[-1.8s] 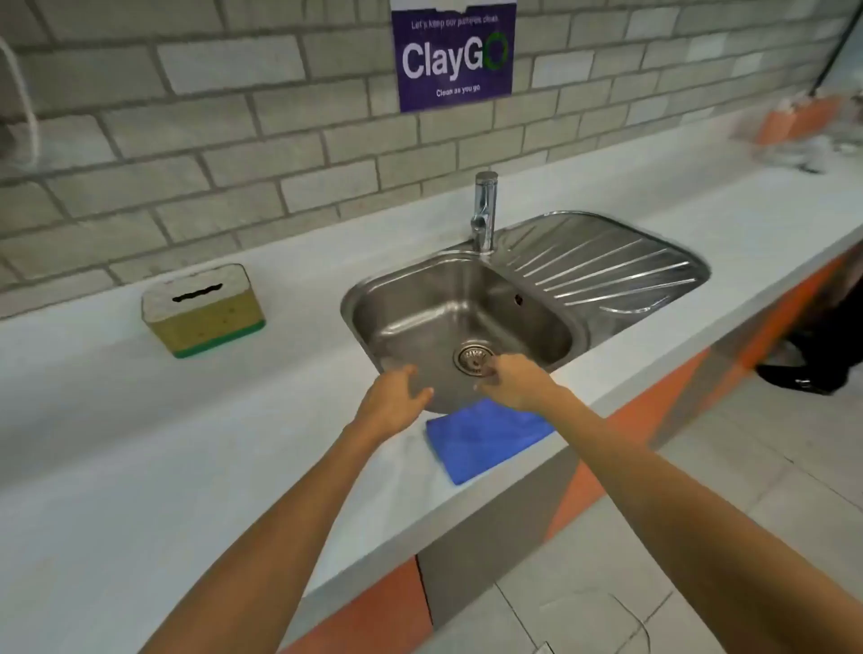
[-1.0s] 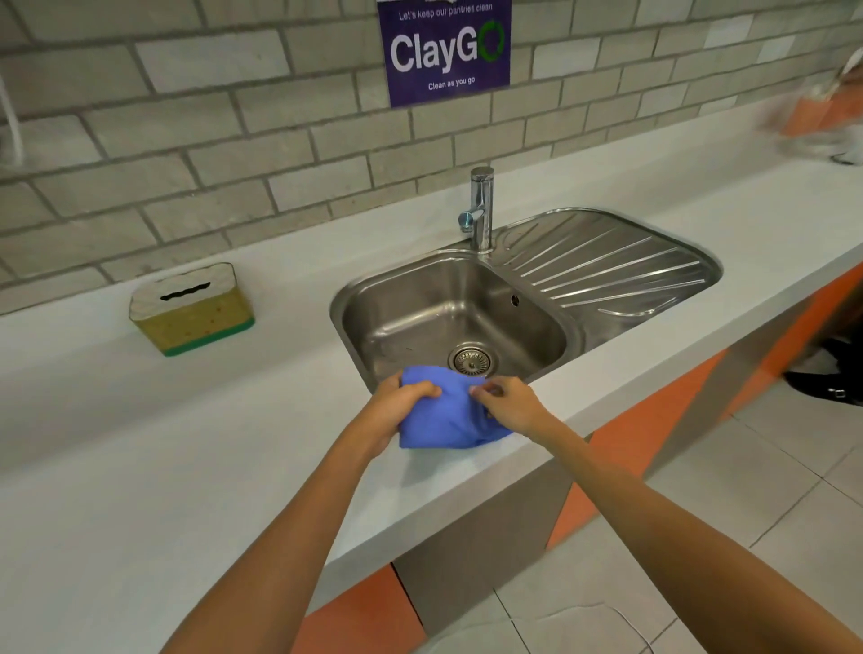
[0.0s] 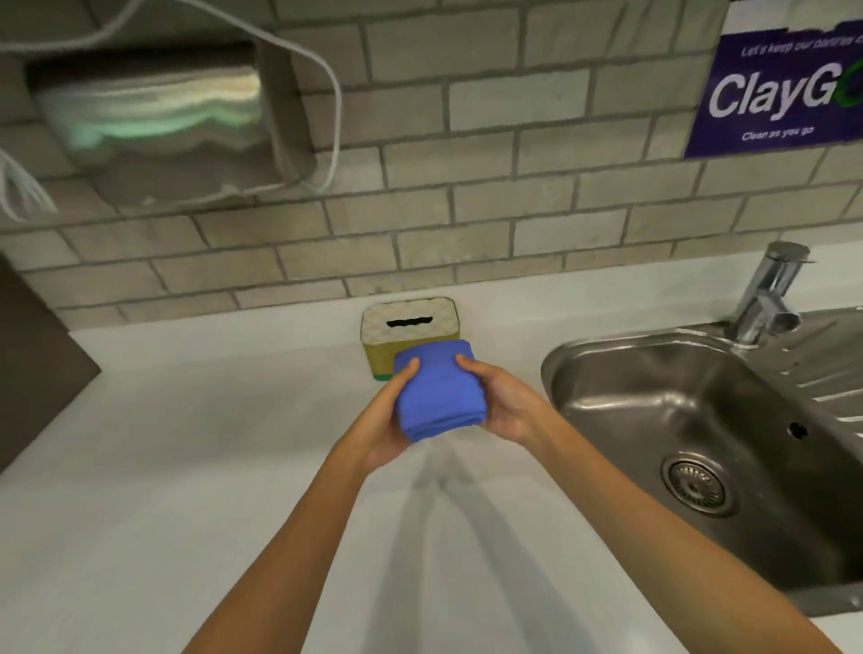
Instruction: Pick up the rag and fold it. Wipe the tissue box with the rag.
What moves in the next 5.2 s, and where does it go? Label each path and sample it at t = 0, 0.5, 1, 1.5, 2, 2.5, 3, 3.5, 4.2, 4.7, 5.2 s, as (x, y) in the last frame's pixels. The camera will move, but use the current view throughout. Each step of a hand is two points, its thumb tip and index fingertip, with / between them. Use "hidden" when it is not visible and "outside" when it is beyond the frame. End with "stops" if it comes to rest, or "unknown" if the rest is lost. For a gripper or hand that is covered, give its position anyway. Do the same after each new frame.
blue rag: (440, 390) (367, 389) (348, 343) (350, 356) (339, 401) (341, 395) (357, 384) (373, 388) (374, 418) (379, 402) (417, 418)
yellow-green tissue box with white lid: (410, 333) (410, 333) (410, 336) (414, 353) (417, 413) (420, 413) (421, 409) (425, 410) (418, 410) (418, 411) (409, 410)
left hand: (424, 362)/(447, 372) (366, 369)/(357, 382) (352, 332)/(350, 339) (357, 343)/(358, 351) (346, 372)/(346, 395) (346, 370)/(346, 394) (376, 392)/(352, 365) (391, 391)/(353, 369) (401, 427)/(379, 396) (406, 411)/(391, 373) (446, 438)/(438, 393)
right hand: (450, 359)/(435, 370) (453, 342)/(454, 346) (444, 333)/(444, 323) (450, 347)/(452, 342) (457, 381)/(472, 388) (459, 376)/(472, 366) (452, 365)/(448, 381) (440, 366)/(442, 383) (447, 369)/(447, 385) (444, 369)/(448, 387) (441, 370)/(445, 394)

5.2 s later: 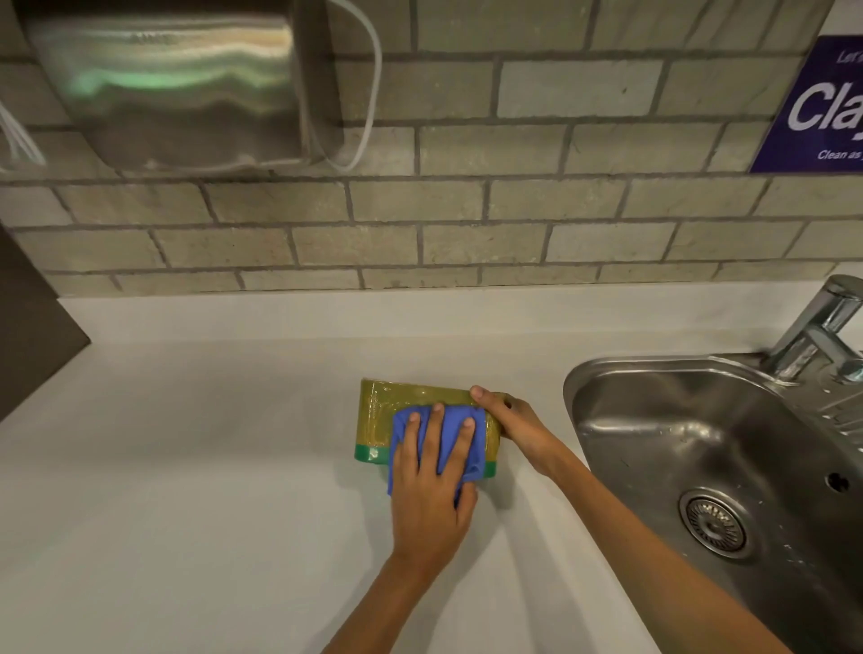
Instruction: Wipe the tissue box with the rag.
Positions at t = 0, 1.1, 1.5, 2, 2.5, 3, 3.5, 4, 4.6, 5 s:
blue rag: (438, 442) (429, 426) (380, 399) (384, 419) (349, 429) (347, 437) (348, 414) (355, 423) (358, 422) (383, 401)
yellow-green tissue box with white lid: (426, 427) (425, 420) (427, 419) (420, 402) (412, 409) (416, 414) (430, 410) (437, 421) (446, 424) (450, 422)
left hand: (467, 466)/(462, 414) (472, 432)/(442, 394) (395, 409)/(369, 385) (427, 405)/(385, 406) (375, 427)/(353, 428) (388, 429)/(352, 430) (376, 409)/(356, 397) (376, 402)/(366, 402) (368, 381)/(376, 399) (417, 409)/(401, 380)
right hand: (467, 388)/(465, 412) (465, 384)/(464, 404) (452, 392)/(461, 399) (455, 386)/(472, 380) (409, 463)/(452, 423) (395, 493)/(409, 460) (490, 407)/(510, 385) (494, 402)/(497, 409) (488, 379)/(479, 398) (488, 378)/(462, 395)

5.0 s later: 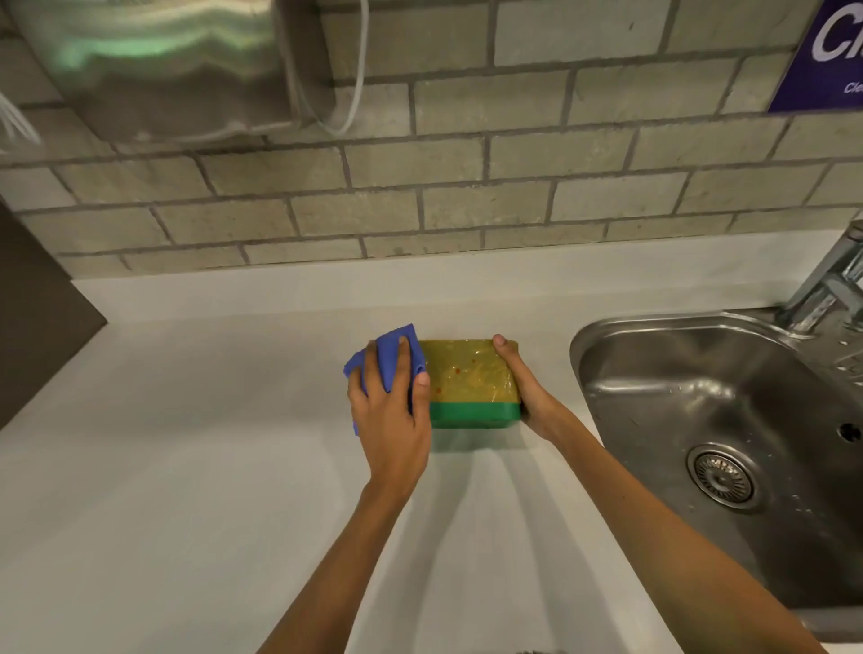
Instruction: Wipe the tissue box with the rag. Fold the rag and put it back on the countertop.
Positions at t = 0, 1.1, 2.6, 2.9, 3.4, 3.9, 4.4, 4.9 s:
blue rag: (387, 364) (460, 371) (427, 351) (411, 354) (398, 394) (405, 399) (454, 469) (627, 501)
yellow-green tissue box with white lid: (454, 383) (450, 378) (452, 355) (447, 348) (441, 357) stops
left hand: (420, 371)/(405, 344) (498, 379)/(486, 354) (439, 359)/(412, 332) (408, 357)/(390, 334) (421, 370)/(393, 381) (398, 383)/(390, 386) (427, 424)/(468, 435) (565, 502)/(581, 495)
right hand: (490, 338)/(466, 358) (502, 340)/(476, 371) (458, 335)/(528, 333) (487, 331)/(508, 334) (456, 372)/(480, 362) (448, 387)/(467, 386) (465, 476)/(457, 433) (673, 432)/(664, 442)

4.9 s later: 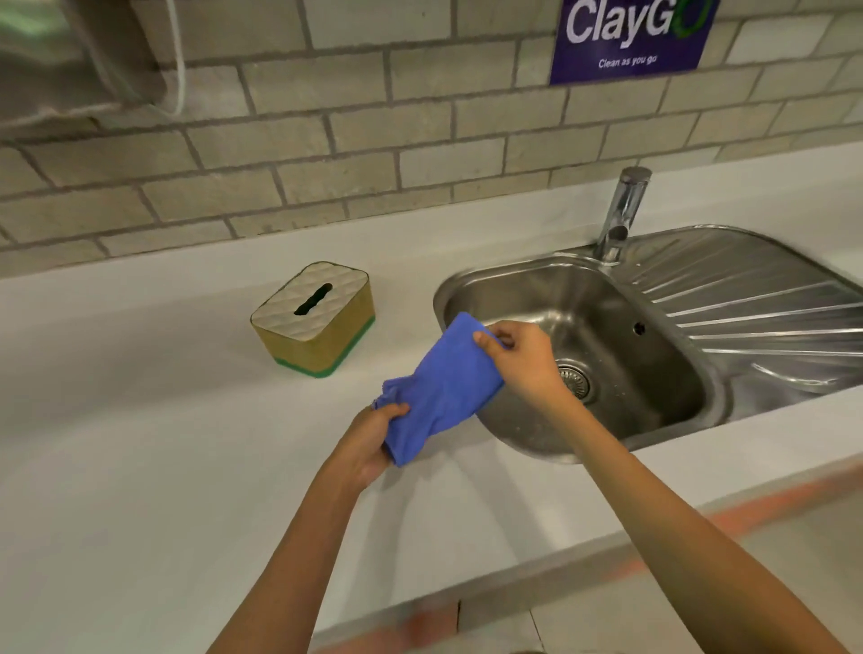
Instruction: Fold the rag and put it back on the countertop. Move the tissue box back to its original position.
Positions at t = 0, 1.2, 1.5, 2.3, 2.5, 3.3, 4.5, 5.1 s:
blue rag: (441, 387) (581, 500) (583, 500) (595, 494) (594, 494) (589, 495) hidden hidden
yellow-green tissue box with white lid: (314, 318) (314, 318) (314, 318) (314, 318) (314, 318) (314, 318) (310, 282) (304, 271)
left hand: (410, 405)/(420, 397) (512, 459)/(502, 468) (515, 450)/(497, 453) (551, 501)/(540, 463) (552, 501)/(542, 465) (351, 348)/(335, 336) (252, 280)/(254, 288) (254, 267)/(248, 276)
right hand: (475, 333)/(475, 343) (617, 446)/(622, 466) (622, 448)/(627, 458) (637, 449)/(643, 454) (640, 446)/(647, 442) (426, 318)/(434, 321) (352, 269)/(357, 268) (345, 260)/(352, 257)

